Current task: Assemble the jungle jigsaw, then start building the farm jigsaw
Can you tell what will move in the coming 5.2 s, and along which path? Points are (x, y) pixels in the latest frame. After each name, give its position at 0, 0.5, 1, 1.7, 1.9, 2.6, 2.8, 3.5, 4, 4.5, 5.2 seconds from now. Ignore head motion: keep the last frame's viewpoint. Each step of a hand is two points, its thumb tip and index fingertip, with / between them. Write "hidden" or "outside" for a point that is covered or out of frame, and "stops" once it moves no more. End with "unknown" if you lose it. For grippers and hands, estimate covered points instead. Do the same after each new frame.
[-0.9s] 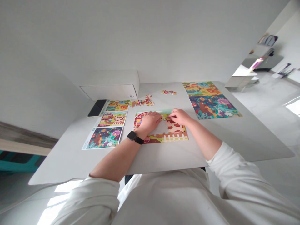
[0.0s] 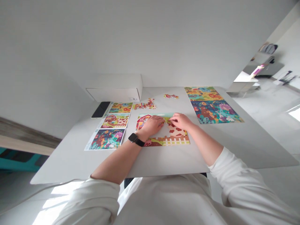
red and green barn puzzle piece: (168, 96) (168, 96) (168, 96) (168, 96) (168, 96) (166, 97) (165, 97) (167, 103) (162, 108) (156, 115) (157, 118)
left hand: (163, 124)/(165, 121) (160, 124)/(164, 123) (144, 108)/(146, 109) (135, 104)/(137, 113) (134, 103)/(136, 112) (134, 103)/(136, 112) (135, 103)/(137, 111) (136, 102)/(138, 110) (150, 107)/(148, 112) (152, 115)/(150, 118) (153, 117)/(151, 120)
right hand: (171, 121)/(168, 121) (171, 122)/(168, 122) (173, 117)/(174, 119) (169, 108)/(167, 109) (171, 102)/(169, 101) (167, 100)/(164, 97) (166, 101)/(164, 99) (167, 102)/(166, 102) (164, 112)/(167, 113) (159, 119)/(161, 120) (162, 121)/(157, 116)

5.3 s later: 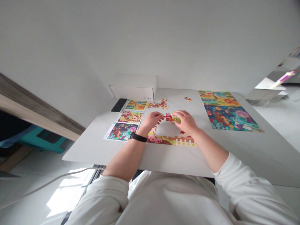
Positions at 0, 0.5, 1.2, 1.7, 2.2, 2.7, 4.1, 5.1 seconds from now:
red and green barn puzzle piece: (170, 117) (170, 114) (160, 119) stops
left hand: (165, 115)/(162, 118) (152, 106)/(151, 111) (152, 119)/(156, 118) (152, 120)/(156, 119) (151, 121)/(156, 120) (153, 122)/(156, 120) (159, 123)/(160, 117) (158, 122)/(159, 116)
right hand: (175, 120)/(170, 116) (174, 117)/(171, 115) (165, 122)/(162, 120) (164, 123)/(161, 121) (164, 123)/(162, 122) (165, 123)/(161, 121) (167, 122)/(163, 119) (164, 123)/(162, 120)

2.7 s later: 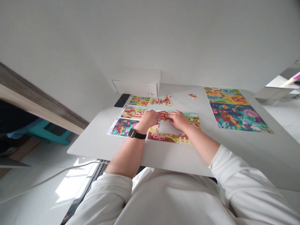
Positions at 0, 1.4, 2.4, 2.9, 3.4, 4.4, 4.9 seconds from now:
red and green barn puzzle piece: (163, 116) (164, 116) (164, 117) (163, 117) (163, 116) (165, 115) (171, 107)
left hand: (156, 119)/(159, 117) (162, 120)/(163, 114) (162, 118)/(162, 113) (161, 119)/(162, 114) (161, 119)/(162, 113) (161, 118)/(162, 114) (163, 110)/(163, 110)
right hand: (168, 120)/(165, 118) (170, 119)/(167, 116) (168, 120)/(165, 117) (168, 120)/(166, 116) (168, 120)/(166, 114) (171, 117)/(168, 112) (175, 106)/(173, 105)

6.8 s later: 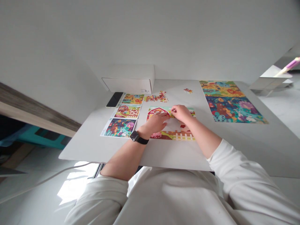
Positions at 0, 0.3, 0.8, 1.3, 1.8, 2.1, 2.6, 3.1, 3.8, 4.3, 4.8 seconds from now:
red, white and yellow puzzle piece: (188, 91) (188, 91) (188, 91) (188, 91) (188, 91) (188, 91) (187, 91) (182, 98) (171, 115) stops
left hand: (166, 123)/(171, 118) (162, 122)/(170, 118) (166, 123)/(170, 117) (167, 122)/(170, 117) (166, 120)/(170, 115) (156, 110)/(161, 105) (155, 110)/(158, 105) (157, 110)/(160, 104) (168, 115)/(168, 115) (165, 113)/(165, 114) (165, 113)/(164, 114)
right hand: (172, 113)/(170, 112) (172, 113)/(170, 112) (171, 114)/(171, 113) (172, 114)/(171, 113) (178, 110)/(176, 109) (182, 101)/(182, 99) (187, 94)/(189, 93) unknown

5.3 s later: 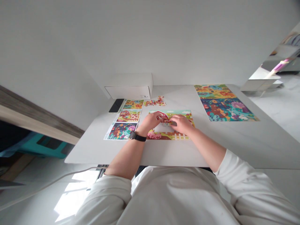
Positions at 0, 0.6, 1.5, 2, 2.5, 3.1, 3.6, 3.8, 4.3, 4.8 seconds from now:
dark red puzzle piece: (160, 101) (160, 101) (160, 101) (160, 101) (160, 101) (160, 101) (159, 101) (160, 101) (164, 107) (165, 112)
left hand: (161, 119)/(163, 118) (164, 125)/(167, 120) (164, 124)/(167, 120) (165, 122)/(165, 120) (152, 107)/(145, 111) (145, 103)/(137, 110) (142, 101)/(133, 110) (142, 101)/(134, 110) (150, 103)/(143, 108) (164, 114)/(161, 114)
right hand: (170, 125)/(168, 122) (170, 125)/(167, 123) (170, 125)/(167, 124) (170, 125)/(168, 126) (173, 115)/(170, 113) (165, 104)/(164, 102) (160, 104)/(160, 99) (160, 103)/(160, 97) (164, 106)/(164, 100) (166, 108)/(165, 107)

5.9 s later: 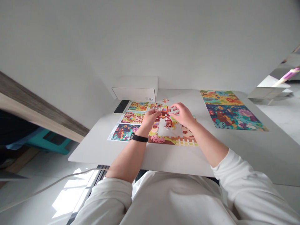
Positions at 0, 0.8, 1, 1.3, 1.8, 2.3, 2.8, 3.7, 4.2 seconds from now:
dark red puzzle piece: (165, 112) (162, 115) (161, 118) (161, 120) (160, 120) (160, 120) (161, 120) (160, 119) (154, 113)
left hand: (164, 111)/(159, 114) (157, 111)/(156, 115) (153, 113)/(154, 114) (152, 118)/(156, 117) (152, 120)/(158, 119) (153, 121)/(158, 120) (153, 121)/(158, 120) (154, 119)/(157, 117) (155, 114)/(156, 112)
right hand: (170, 114)/(170, 109) (167, 118)/(164, 115) (165, 121)/(163, 118) (165, 123)/(163, 121) (165, 123)/(162, 121) (165, 123)/(162, 121) (165, 123)/(163, 121) (166, 122)/(164, 114) (169, 116)/(166, 107)

